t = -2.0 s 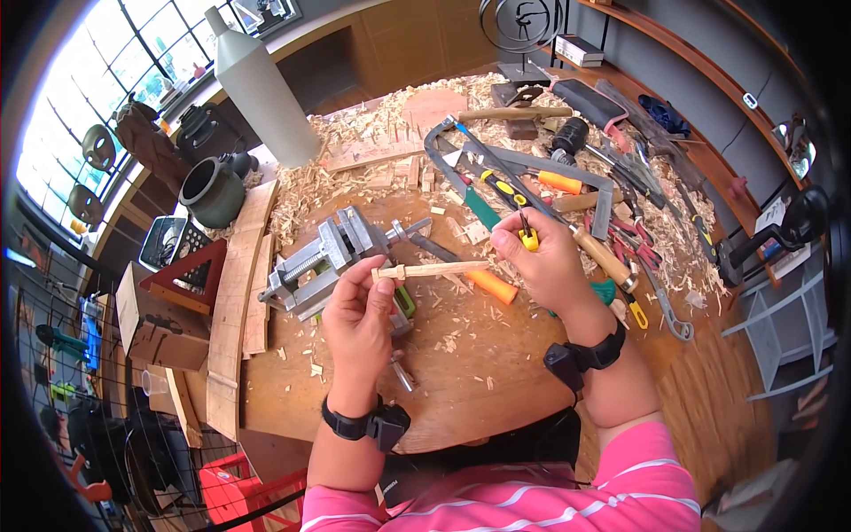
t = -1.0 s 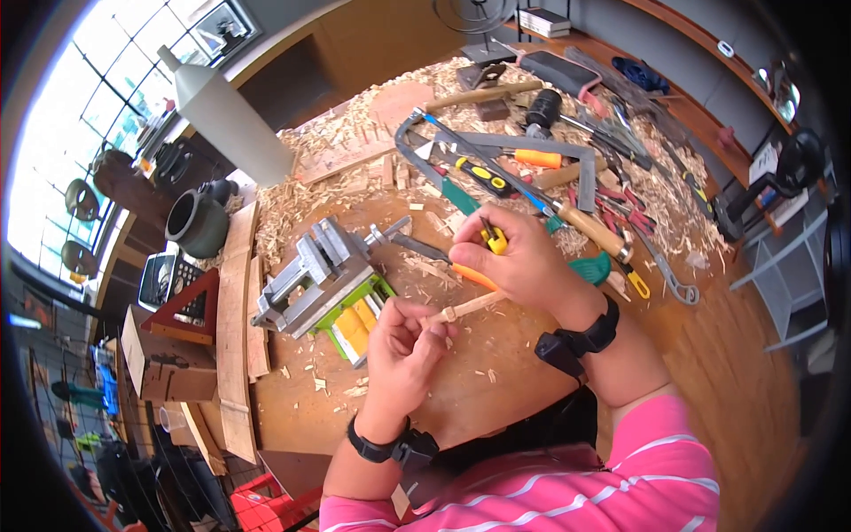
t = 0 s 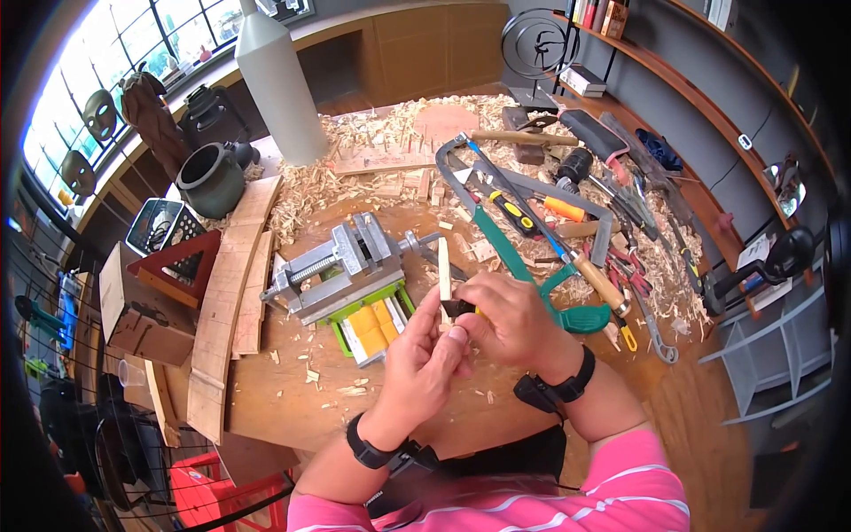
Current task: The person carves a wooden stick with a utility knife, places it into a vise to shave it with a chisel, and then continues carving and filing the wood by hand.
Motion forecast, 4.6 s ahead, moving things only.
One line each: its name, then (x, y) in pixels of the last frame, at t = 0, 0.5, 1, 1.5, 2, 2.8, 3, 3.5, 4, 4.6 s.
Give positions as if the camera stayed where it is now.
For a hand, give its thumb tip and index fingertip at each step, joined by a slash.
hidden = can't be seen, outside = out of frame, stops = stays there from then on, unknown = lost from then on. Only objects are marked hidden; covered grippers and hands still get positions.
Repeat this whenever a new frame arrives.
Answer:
carved wooden stick: (444, 282) (468, 301) (444, 283) (479, 303) (474, 309) (484, 308) (483, 308) (463, 290) (453, 290) (447, 283)
yellow utility knife with black blade: (476, 310) (499, 297) (528, 246) (506, 298) (496, 298) (510, 292) (509, 296) (499, 321) (500, 290) (483, 298)
left hand: (458, 327)/(442, 282) (470, 353)/(468, 297) (454, 322)/(437, 280) (485, 346)/(467, 293) (472, 339)/(472, 293) (481, 350)/(478, 298) (483, 351)/(474, 297) (460, 333)/(458, 291) (446, 319)/(455, 306) (441, 311)/(446, 290)
right hand: (454, 320)/(461, 295) (479, 295)/(485, 273) (529, 236)/(509, 239) (504, 255)/(488, 280) (487, 267)/(482, 294) (502, 259)/(489, 276) (497, 264)/(485, 281) (486, 287)/(475, 294) (475, 294)/(477, 274) (462, 307)/(467, 281)

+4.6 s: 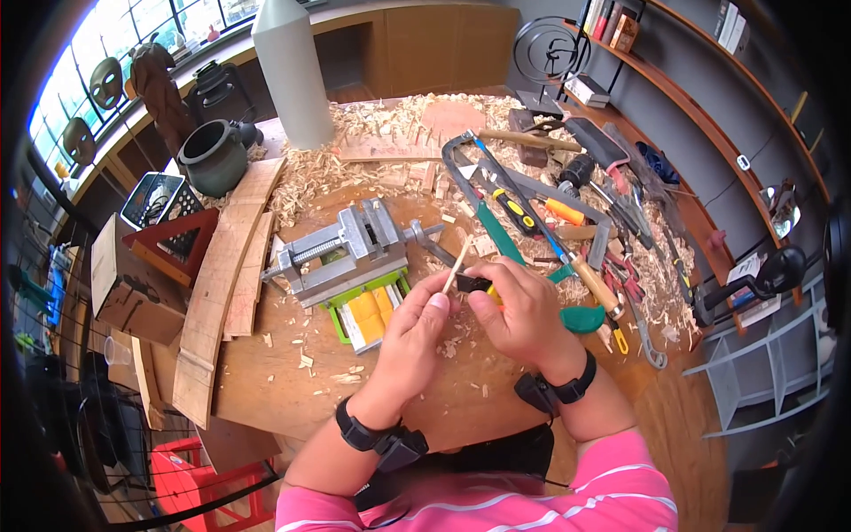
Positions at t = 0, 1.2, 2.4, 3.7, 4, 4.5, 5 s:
carved wooden stick: (453, 273) (458, 290) (462, 287) (462, 288) (453, 296) (454, 292) (454, 288)
yellow utility knife with black blade: (489, 289) (484, 304) (483, 305) (547, 248) (488, 292) (483, 300) (536, 259)
left hand: (446, 300)/(451, 280) (459, 304)/(444, 302) (465, 310)/(462, 273) (469, 298)/(471, 304) (452, 291)/(467, 295) (456, 298)/(460, 295) (454, 295)/(466, 308)
right hand: (468, 296)/(474, 271) (465, 306)/(473, 278) (462, 313)/(474, 282) (549, 230)/(548, 224) (467, 301)/(477, 272) (465, 305)/(475, 271) (521, 251)/(526, 237)

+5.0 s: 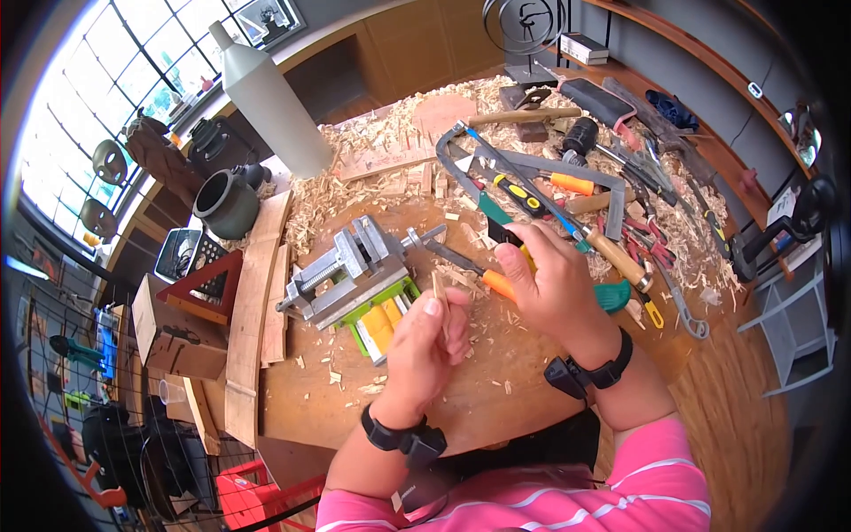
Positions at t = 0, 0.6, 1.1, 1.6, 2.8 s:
carved wooden stick: (440, 294) (443, 312) (447, 313) hidden (448, 295)
yellow utility knife with black blade: (523, 249) (526, 243) (502, 270) (478, 303) (485, 285)
left hand: (436, 303)/(460, 311) (425, 306)/(457, 274) (439, 308)/(456, 281) (446, 310)/(454, 293) (450, 308)/(447, 292)
right hand: (502, 245)/(509, 227) (502, 239)/(510, 225) (478, 271)/(486, 245) (458, 310)/(460, 277) (465, 295)/(470, 267)

